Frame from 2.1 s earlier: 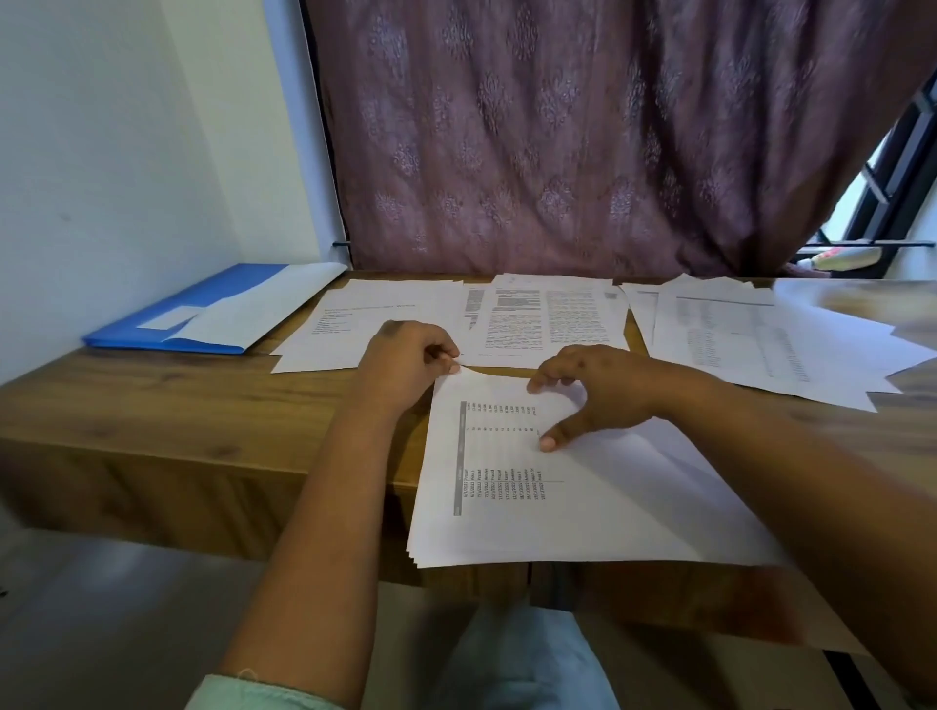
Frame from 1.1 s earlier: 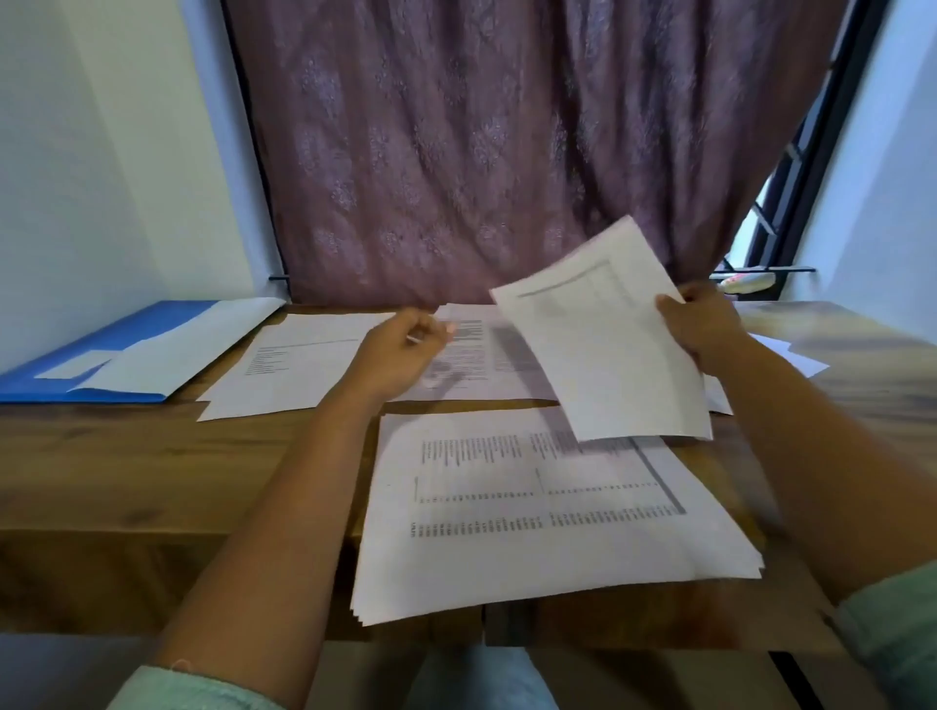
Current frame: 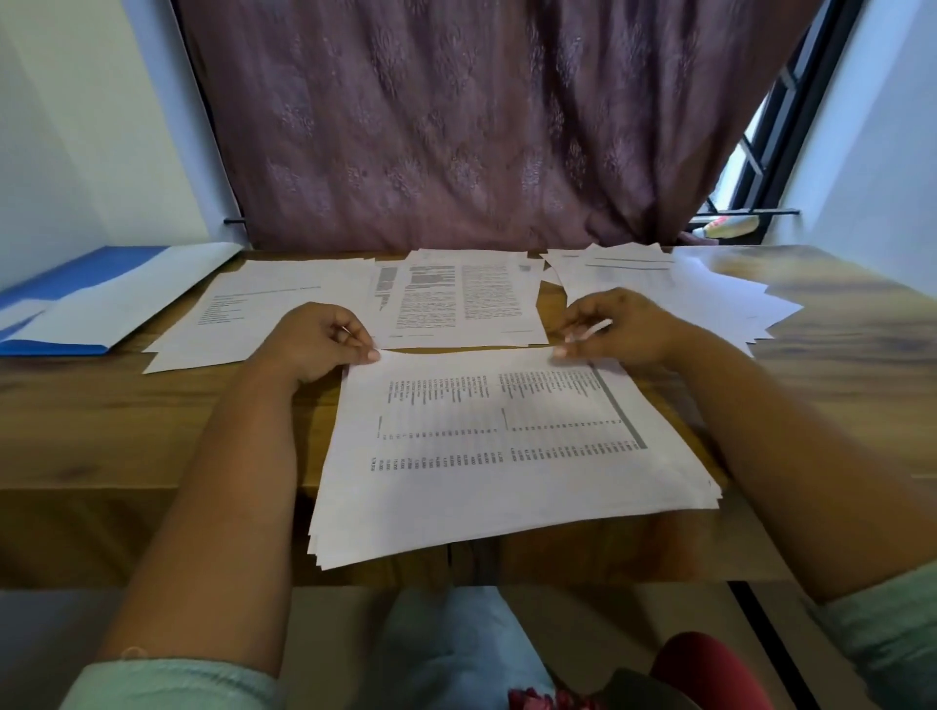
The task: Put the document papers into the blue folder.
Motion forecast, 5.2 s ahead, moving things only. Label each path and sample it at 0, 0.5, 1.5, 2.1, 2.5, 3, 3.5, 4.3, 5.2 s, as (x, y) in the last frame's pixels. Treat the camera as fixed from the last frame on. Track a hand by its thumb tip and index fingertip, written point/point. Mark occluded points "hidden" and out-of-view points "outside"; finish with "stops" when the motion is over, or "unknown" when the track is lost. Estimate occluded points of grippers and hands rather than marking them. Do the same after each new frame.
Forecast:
sheet with long printed table: (501, 439) (490, 402) (448, 263) (638, 301) (632, 307) (652, 290) (652, 290) hidden hidden
sheet with two small tables: hidden hidden (507, 444) (507, 451) (506, 484) (486, 409) (495, 332) (621, 310) (627, 292)
sheet with long printed table: hidden hidden hidden hidden hidden hidden (468, 532) (492, 470) (479, 413)
left hand: (379, 353)/(371, 344) (364, 278)/(360, 280) (360, 279)/(358, 261) (532, 403)/(507, 356) (495, 379)/(486, 376) (447, 345)/(439, 331) (414, 266)/(422, 277) (500, 386)/(470, 352) (449, 310)/(449, 303)
right hand: (551, 350)/(554, 331) (536, 339)/(539, 319) (619, 249)/(582, 261) (682, 318)/(712, 265) (610, 322)/(625, 314) (603, 345)/(606, 341) (608, 278)/(641, 245) (615, 329)/(625, 301) (652, 277)/(648, 286)

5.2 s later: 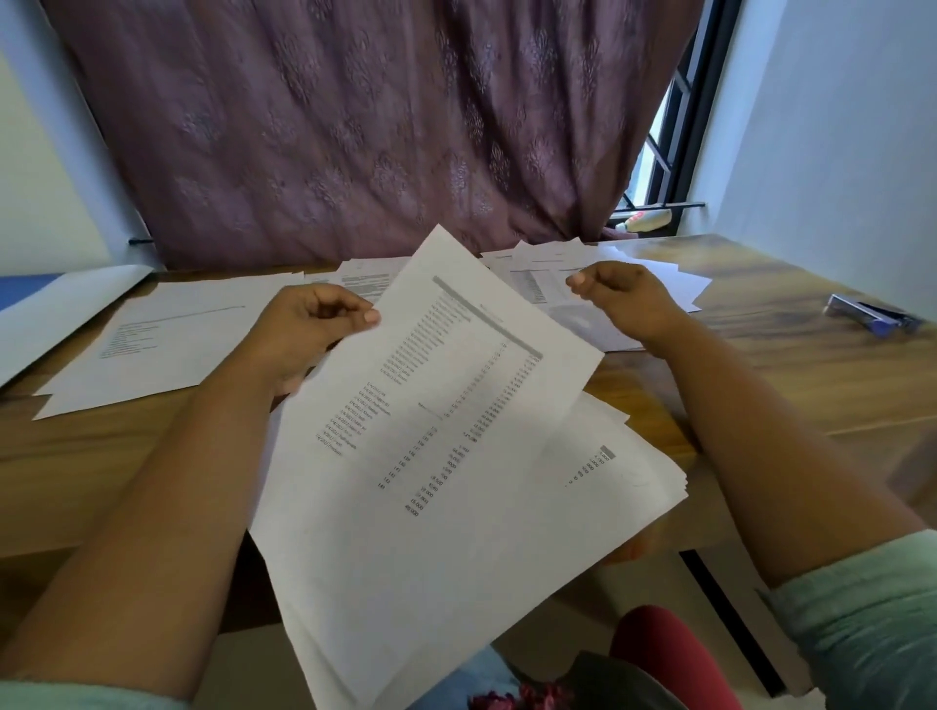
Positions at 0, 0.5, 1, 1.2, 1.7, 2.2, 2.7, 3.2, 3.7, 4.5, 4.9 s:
sheet with long printed table: (417, 425) (487, 290) (564, 309) (562, 305) (580, 297) stops
offer letter sheet with gray picture: hidden (423, 507) (449, 482) (452, 478) (421, 370) (309, 293) (170, 329) (180, 338) stops
sheet with long printed table: hidden hidden hidden hidden (487, 502) (487, 502) (487, 502) (455, 509) (460, 504) (409, 425) (399, 423)
left hand: (378, 322)/(377, 315) (357, 269)/(377, 268) (449, 405)/(419, 367) (444, 402)/(427, 385) (374, 308)/(368, 286) (237, 256)/(228, 258) (224, 365)/(184, 358) (383, 364)/(360, 362) (452, 436)/(443, 390) (335, 357)/(317, 368) (300, 350)/(292, 348)
right hand: (575, 274)/(573, 283) (574, 267)/(589, 221) (557, 317)/(569, 296) (557, 320)/(568, 304) (557, 265)/(515, 300) (387, 328)/(398, 299) (216, 348)/(253, 327) (507, 364)/(541, 366) (625, 463)/(653, 441) (501, 323)/(515, 306) (496, 320)/(494, 318)

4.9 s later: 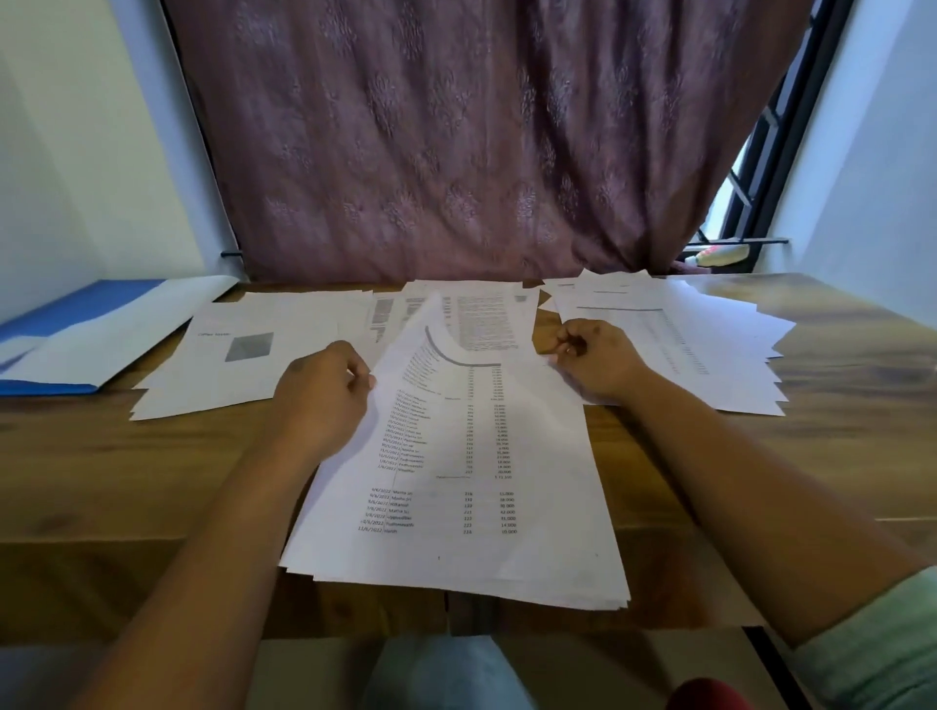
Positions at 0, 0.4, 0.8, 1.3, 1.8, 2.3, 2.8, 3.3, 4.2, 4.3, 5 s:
sheet with long printed table: (457, 451) (460, 430) (474, 426) (480, 432) (475, 440) (569, 354) (646, 384) (666, 348) (703, 347) (703, 347) hidden
sheet with half-page table: hidden hidden hidden hidden hidden (425, 431) (470, 424) (467, 422) (476, 414) (473, 408) (644, 339)
left hand: (369, 370)/(362, 367) (367, 361)/(371, 368) (374, 376)/(377, 382) (393, 400)/(386, 389) (394, 404)/(383, 398) (390, 398)/(382, 394) (387, 397)/(382, 393) (385, 397)/(380, 394) (382, 393)/(383, 389) (382, 382)/(381, 379) (483, 374)/(448, 341)
right hand: (559, 353)/(558, 351) (530, 355)/(552, 330) (554, 333)/(579, 312) (562, 323)/(577, 309) (562, 330)/(571, 326) (689, 289)/(688, 280) (550, 431)/(556, 357) (626, 358)/(615, 323) (554, 322)/(548, 313) (550, 323)/(547, 309) (686, 328)/(693, 314)

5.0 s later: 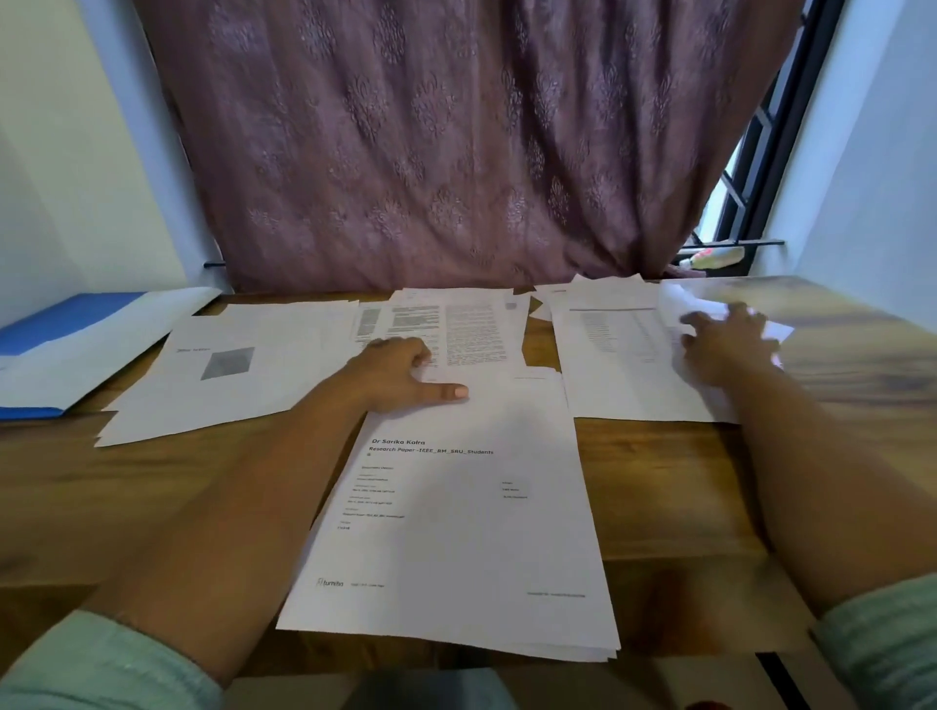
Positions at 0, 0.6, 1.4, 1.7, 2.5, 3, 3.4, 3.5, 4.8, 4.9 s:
sheet with half-page table: (637, 351) (655, 347) (656, 337) stops
research paper cover sheet: (454, 505) (460, 499) (474, 492) (502, 514) (502, 369) (483, 329) (429, 336) (427, 338) hidden hidden
report sheet with text paragraphs: hidden hidden hidden hidden (495, 508) (495, 508) (495, 508) (495, 508) (475, 338) (452, 321)
left hand: (469, 390)/(434, 354) (450, 404)/(422, 359) (416, 361)/(415, 340) (409, 354)/(412, 339) (408, 319)/(387, 321) (375, 281)/(405, 305) (382, 354)/(361, 340) (379, 360)/(339, 336) (423, 355)/(434, 341) (408, 341)/(410, 325)
right hand: (682, 337)/(688, 322) (586, 351)/(588, 346) (553, 353)/(557, 335) (549, 353)/(565, 336) (635, 277)/(636, 280) (595, 272)/(601, 271) (502, 318)/(506, 303) (506, 328)/(518, 323) (553, 270)/(560, 269) (529, 282)/(540, 282)

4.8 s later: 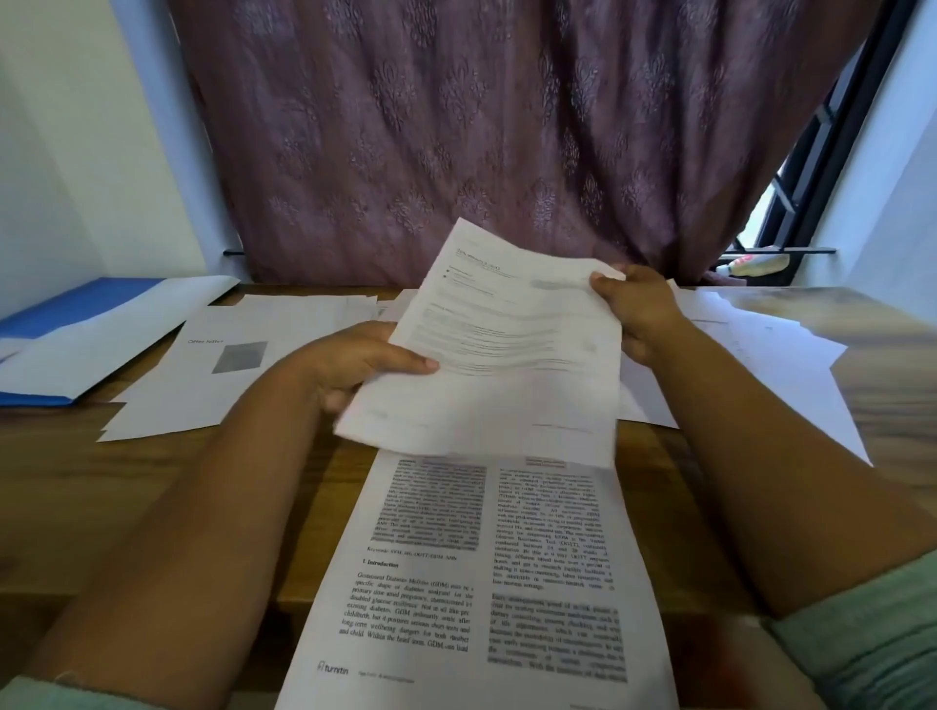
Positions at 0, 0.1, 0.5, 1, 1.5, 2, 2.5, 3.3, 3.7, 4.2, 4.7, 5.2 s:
report sheet with text paragraphs: (498, 348) (474, 330) (467, 339) (458, 332) (458, 332) hidden hidden hidden hidden hidden hidden hidden
two-column article sheet: (490, 571) (490, 571) (490, 571) (480, 534) (682, 475) (504, 340) (448, 357) (425, 349) (445, 349) stops
sheet with full-page table: hidden hidden hidden hidden (451, 563) (451, 563) (451, 563) (587, 450) (566, 361) (621, 322) (688, 372) (666, 370)
left hand: (440, 363)/(453, 347) (425, 346)/(428, 329) (416, 342)/(400, 307) (466, 390)/(443, 350) (446, 387)/(438, 353) (450, 316)/(462, 346) (391, 357)/(367, 325) (401, 374)/(404, 345) (473, 291)/(497, 324) (570, 350)/(566, 310) (668, 363)/(612, 326) (658, 359)/(641, 317)
right hand: (585, 274)/(592, 273) (558, 286)/(569, 286) (537, 370)/(558, 357) (560, 425)/(546, 409) (646, 294)/(627, 293) (634, 285)/(622, 297) (557, 337)/(565, 344) (615, 301)/(604, 303) (649, 284)/(653, 301) (739, 257)/(762, 281) (714, 383)/(764, 354) (658, 428)/(669, 361)

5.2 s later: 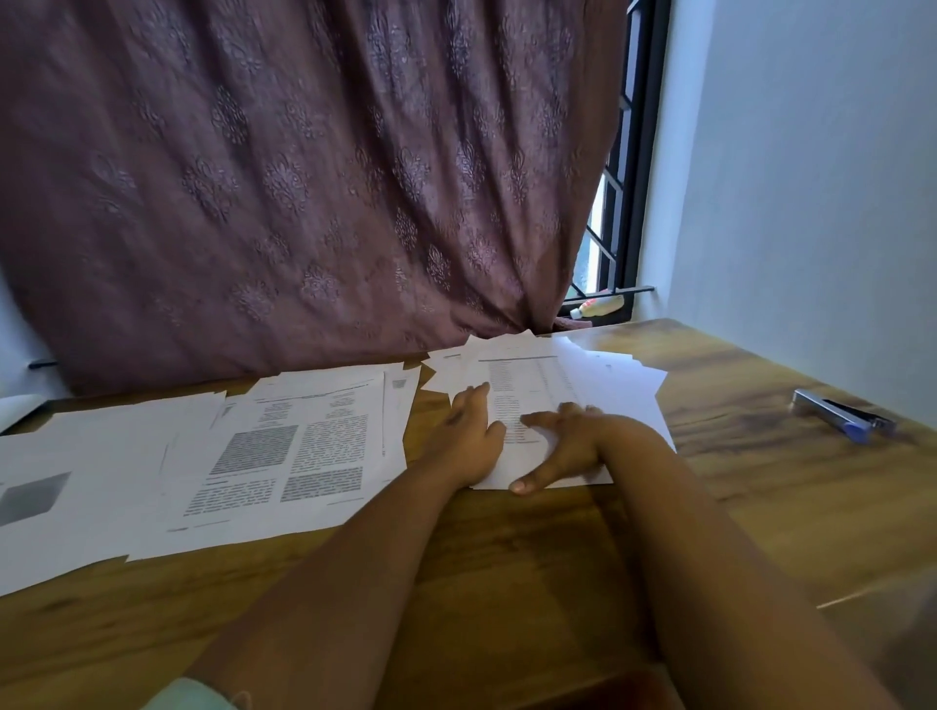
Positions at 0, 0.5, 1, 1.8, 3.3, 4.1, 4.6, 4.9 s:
offer letter sheet with gray picture: (51, 493) (51, 493) (51, 493) (95, 491) (150, 514) (219, 344) (324, 396) (326, 397)
sheet with full-page table: (534, 417) (552, 401) (576, 382) stops
stack of white letter papers: (146, 466) (146, 466) (146, 466) (64, 498) (112, 513) (152, 292) (293, 410) (297, 413)
left hand: (506, 417)/(488, 377) (468, 415)/(450, 357) (156, 444)/(103, 394) outside (0, 508)/outside outside (137, 436)/(113, 405) (125, 475)/(116, 445)
right hand: (514, 487)/(523, 414) (494, 451)/(502, 416) (337, 437)/(342, 401) (127, 470)/(178, 442) (121, 514)/(181, 449) (288, 302)/(329, 285) (391, 394)/(423, 347) (409, 411)/(427, 364)

